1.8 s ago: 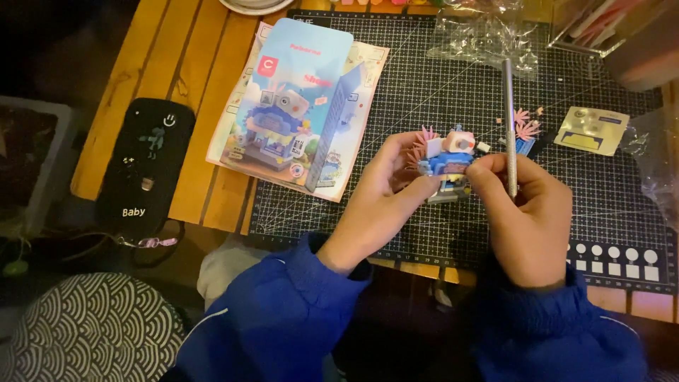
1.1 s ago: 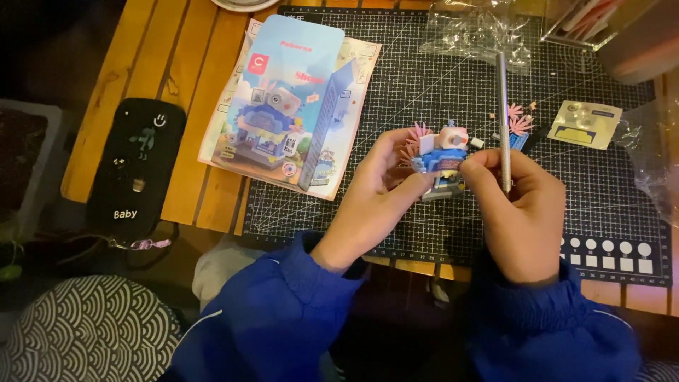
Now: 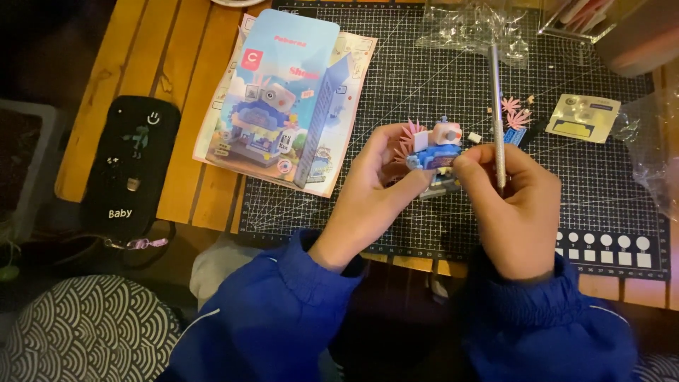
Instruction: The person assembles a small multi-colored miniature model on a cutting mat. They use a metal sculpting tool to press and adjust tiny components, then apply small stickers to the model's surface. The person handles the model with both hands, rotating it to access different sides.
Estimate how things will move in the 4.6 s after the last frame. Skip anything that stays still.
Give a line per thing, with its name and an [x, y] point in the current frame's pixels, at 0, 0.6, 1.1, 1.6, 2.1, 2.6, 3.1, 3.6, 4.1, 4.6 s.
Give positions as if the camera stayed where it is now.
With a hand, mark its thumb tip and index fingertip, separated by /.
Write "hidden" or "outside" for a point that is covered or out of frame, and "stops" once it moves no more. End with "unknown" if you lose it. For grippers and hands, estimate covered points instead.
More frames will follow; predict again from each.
silver metal sculpting tool: [498, 117] [499, 116] [499, 115] [498, 115] [498, 115] [496, 115] [493, 115] [490, 116] [492, 115] [483, 118]
left hand: [429, 171]/[422, 134] [429, 173]/[425, 129] [430, 169]/[437, 132] [429, 168]/[437, 134] [431, 169]/[436, 135] [435, 168]/[435, 134] [431, 165]/[430, 135] [430, 161]/[429, 134] [421, 166]/[431, 134] [414, 166]/[426, 138]
right hand: [463, 159]/[460, 175] [462, 158]/[460, 173] [461, 159]/[461, 174] [462, 159]/[460, 175] [460, 159]/[458, 173] [459, 160]/[457, 176] [455, 159]/[455, 172] [449, 164]/[453, 168] [449, 169]/[457, 168] [452, 168]/[452, 176]

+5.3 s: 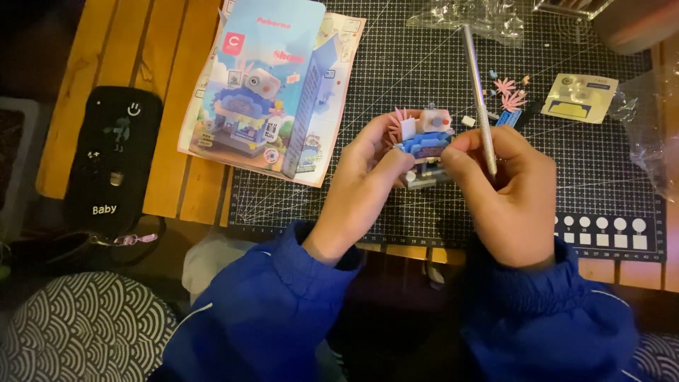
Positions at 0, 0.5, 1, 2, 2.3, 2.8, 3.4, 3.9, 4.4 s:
left hand: [410, 154]/[426, 122] [418, 148]/[432, 118] [412, 141]/[417, 111] [407, 139]/[417, 111] [407, 139]/[417, 108] [411, 144]/[407, 107] [406, 150]/[412, 109] stops

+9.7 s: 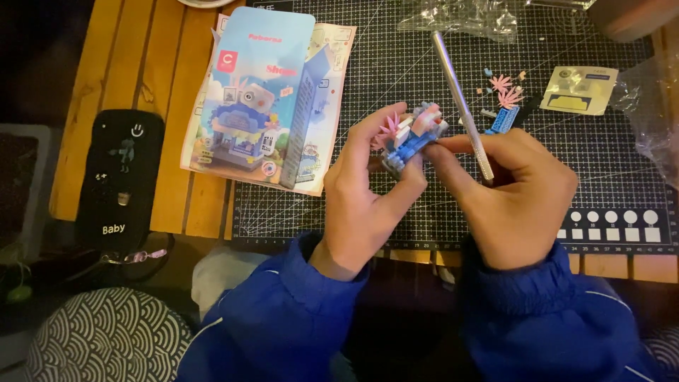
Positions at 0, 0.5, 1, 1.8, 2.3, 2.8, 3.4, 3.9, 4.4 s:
silver metal sculpting tool: [463, 106] [493, 92] [508, 67] [480, 98] [476, 131] [451, 113] stops
left hand: [417, 159]/[399, 111] [399, 143]/[403, 108] [384, 148]/[403, 107] [404, 149]/[391, 96] [385, 145]/[380, 105] [396, 152]/[387, 111] stops
right hand: [430, 145]/[444, 141] [470, 126]/[470, 121] [492, 124]/[468, 128] [444, 133]/[448, 138] [477, 140]/[484, 118] [434, 136]/[438, 130] [439, 147]/[434, 150] [442, 140]/[439, 141] [444, 139]/[440, 140]

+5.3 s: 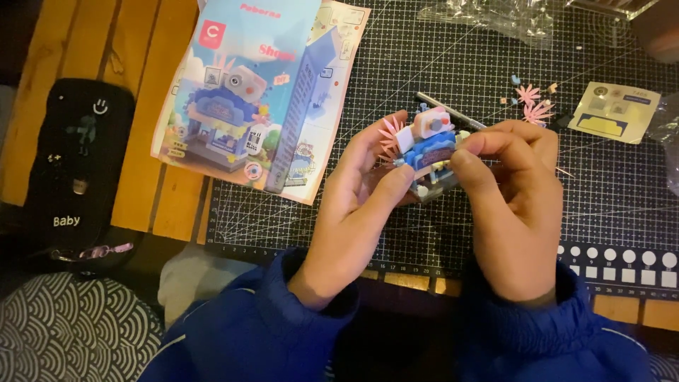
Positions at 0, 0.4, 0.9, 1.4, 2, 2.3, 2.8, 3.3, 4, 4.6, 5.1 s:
small multi-colored brick shop model: [430, 152] [430, 151] [429, 152] [430, 153] [430, 154] [427, 154] [424, 155] [412, 157] [415, 160] [426, 176] [423, 171]
left hand: [406, 168]/[404, 120] [406, 169]/[402, 120] [406, 170]/[402, 119] [407, 168]/[405, 121] [407, 168]/[405, 121] [403, 169]/[403, 119] [408, 167]/[401, 119] [405, 166]/[395, 119] [402, 163]/[395, 118] [400, 175]/[418, 128] [421, 180]/[424, 129]
right hand: [460, 154]/[457, 156] [462, 157]/[460, 156] [458, 155]/[460, 156] [459, 155]/[462, 155] [456, 153]/[461, 156] [456, 153]/[459, 153] [474, 154]/[454, 152] [461, 165]/[442, 159] [463, 158]/[473, 141] [451, 173]/[463, 150] [438, 176]/[460, 145]

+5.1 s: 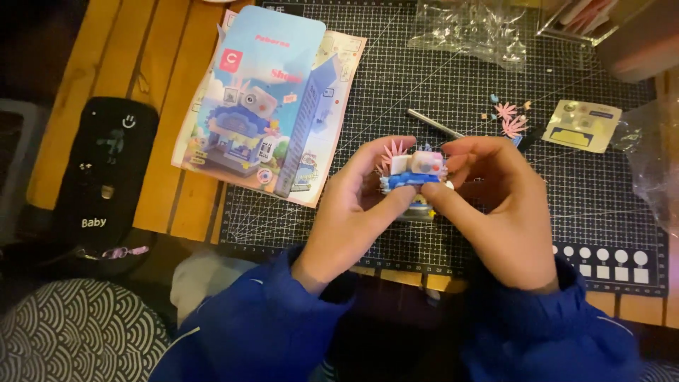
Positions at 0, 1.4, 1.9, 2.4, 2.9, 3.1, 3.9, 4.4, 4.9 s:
small multi-colored brick shop model: [414, 179] [422, 173] [422, 174] [419, 175] [419, 171] [420, 175] [422, 161] [411, 149] [411, 152]
left hand: [412, 187]/[414, 143] [416, 196]/[413, 136] [410, 188]/[410, 140] [384, 178]/[409, 134] [405, 183]/[412, 134] [401, 183]/[417, 136] [412, 175]/[417, 119] [401, 172]/[393, 98] [402, 170]/[397, 101]
right hand: [427, 184]/[445, 157] [436, 182]/[454, 139] [438, 182]/[462, 139] [460, 176]/[461, 140] [450, 178]/[467, 136] [450, 182]/[463, 139] [440, 171]/[465, 129] [433, 164]/[450, 110] [421, 166]/[437, 130]

